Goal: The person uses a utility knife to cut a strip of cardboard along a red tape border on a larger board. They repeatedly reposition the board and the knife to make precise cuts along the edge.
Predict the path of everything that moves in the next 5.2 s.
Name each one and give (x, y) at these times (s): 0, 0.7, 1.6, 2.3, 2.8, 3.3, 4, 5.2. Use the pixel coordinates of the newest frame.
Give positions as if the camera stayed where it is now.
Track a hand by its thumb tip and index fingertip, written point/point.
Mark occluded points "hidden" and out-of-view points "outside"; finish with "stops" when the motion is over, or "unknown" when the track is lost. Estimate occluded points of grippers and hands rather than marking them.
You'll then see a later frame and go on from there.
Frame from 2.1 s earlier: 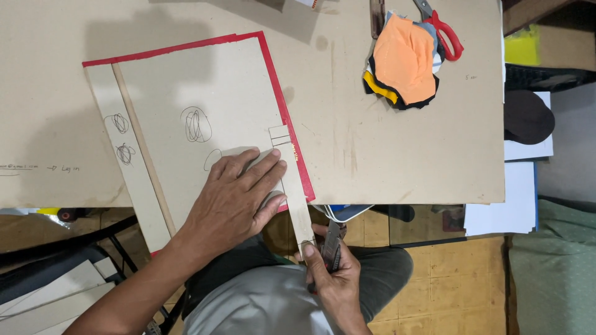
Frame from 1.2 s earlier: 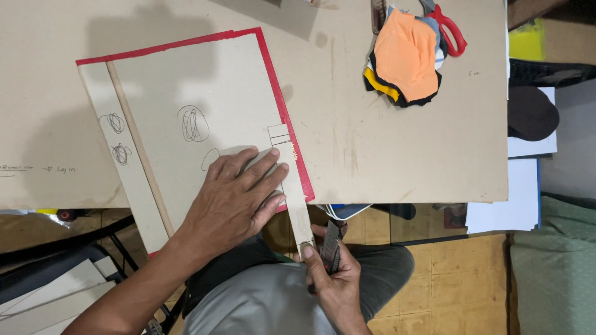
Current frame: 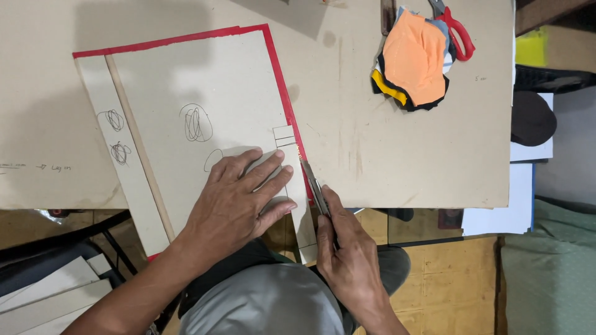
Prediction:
red-edged cardboard cover board: (196, 136) (194, 135) (193, 135) (191, 139) (213, 157) (198, 154) (264, 143) (312, 133)
marked cardboard strip: (297, 195) (296, 194) (295, 194) (293, 196) (373, 191) (381, 210) (360, 218) (271, 199)
black utility knife: (319, 198) (316, 197) (316, 199) (344, 221) (394, 232) (398, 247) (389, 254) (321, 223)
left hand: (292, 206)/(288, 170) (294, 205)/(288, 169) (293, 204)/(288, 169) (290, 206)/(284, 168) (253, 250)/(275, 240) (188, 257)/(145, 242) (162, 204)/(175, 167) (235, 179)/(235, 166)
right hand: (321, 223)/(325, 188) (318, 223)/(322, 185) (324, 225)/(320, 185) (321, 237)/(343, 206) (371, 245)/(390, 217) (378, 262)/(386, 238) (370, 272)/(375, 250) (309, 241)/(319, 210)

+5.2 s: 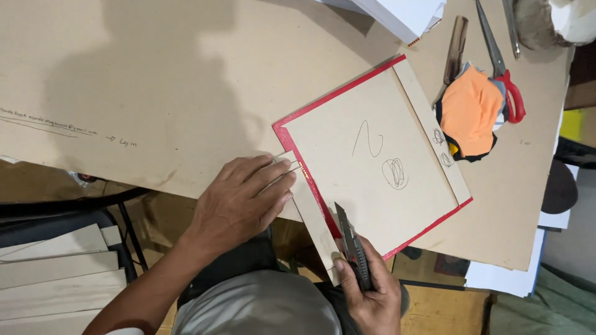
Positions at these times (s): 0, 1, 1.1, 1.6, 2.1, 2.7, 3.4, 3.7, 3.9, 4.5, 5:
black utility knife: (353, 248) (353, 243) (353, 242) (357, 241) (356, 242) (356, 240) (359, 241) (334, 208) (328, 200) stops
right hand: (339, 263)/(352, 235) (339, 261)/(354, 231) (340, 261)/(355, 230) (341, 259)/(357, 228) (341, 259)/(356, 228) (342, 259)/(356, 229) (346, 257)/(361, 228) (336, 232)/(344, 197) (331, 219)/(335, 183) (327, 216)/(326, 180) (335, 220)/(327, 182)

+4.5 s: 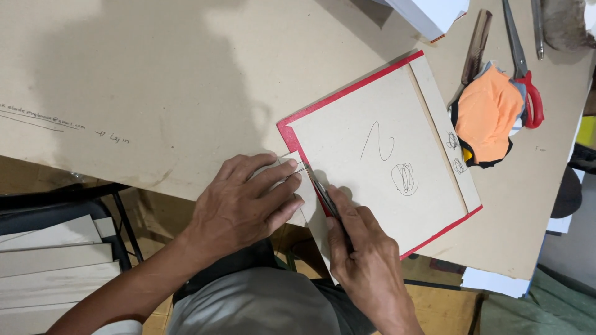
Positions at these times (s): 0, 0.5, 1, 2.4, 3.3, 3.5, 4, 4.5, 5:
red-edged cardboard cover board: (381, 163) (381, 164) (380, 162) (358, 207) (289, 233) stops
marked cardboard strip: (316, 218) (316, 219) (316, 216) (484, 178) (483, 168) stops
black utility knife: (331, 207) (330, 206) (325, 203) (475, 239) (369, 205) (362, 200) (353, 199) stops
left hand: (301, 197)/(295, 182) (301, 196)/(295, 181) (300, 198)/(296, 182) (301, 272)/(300, 282) (321, 188)/(322, 151) (320, 204)/(324, 167) (319, 202)/(343, 161) stops
right hand: (332, 224)/(332, 186) (339, 228)/(332, 187) (341, 236)/(331, 196) (451, 236)/(477, 229) (365, 228)/(380, 191) (355, 219)/(371, 184) (350, 219)/(362, 183) stops

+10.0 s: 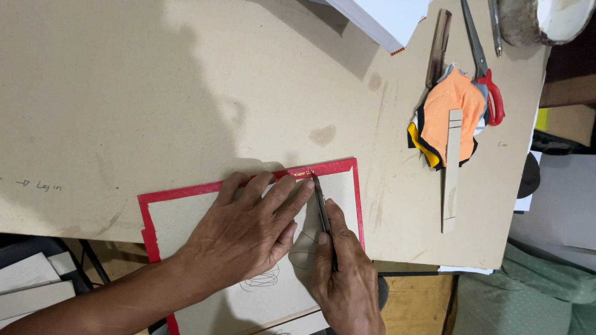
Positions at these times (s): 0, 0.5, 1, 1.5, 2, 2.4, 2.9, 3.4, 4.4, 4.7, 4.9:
red-edged cardboard cover board: (261, 259) (261, 258) (260, 258) (260, 259) (261, 259) (259, 262) (252, 280) (251, 280) (252, 276) stops
black utility knife: (324, 217) (324, 216) (324, 216) (324, 216) (325, 217) (394, 230) (385, 276) (389, 276) (365, 238) stops
left hand: (296, 223)/(309, 180) (298, 224)/(309, 181) (298, 223)/(308, 180) (298, 224)/(308, 179) (299, 224)/(308, 180) (298, 230)/(305, 182) (301, 268)/(314, 198) (308, 260)/(313, 195) stops
right hand: (322, 240)/(332, 202) (322, 240)/(330, 200) (324, 240)/(330, 199) (325, 242)/(329, 200) (326, 244)/(329, 201) (387, 245)/(412, 213) (401, 278)/(396, 236) (382, 282)/(398, 224) (339, 245)/(343, 219) (341, 236)/(340, 215) (340, 233)/(337, 213)

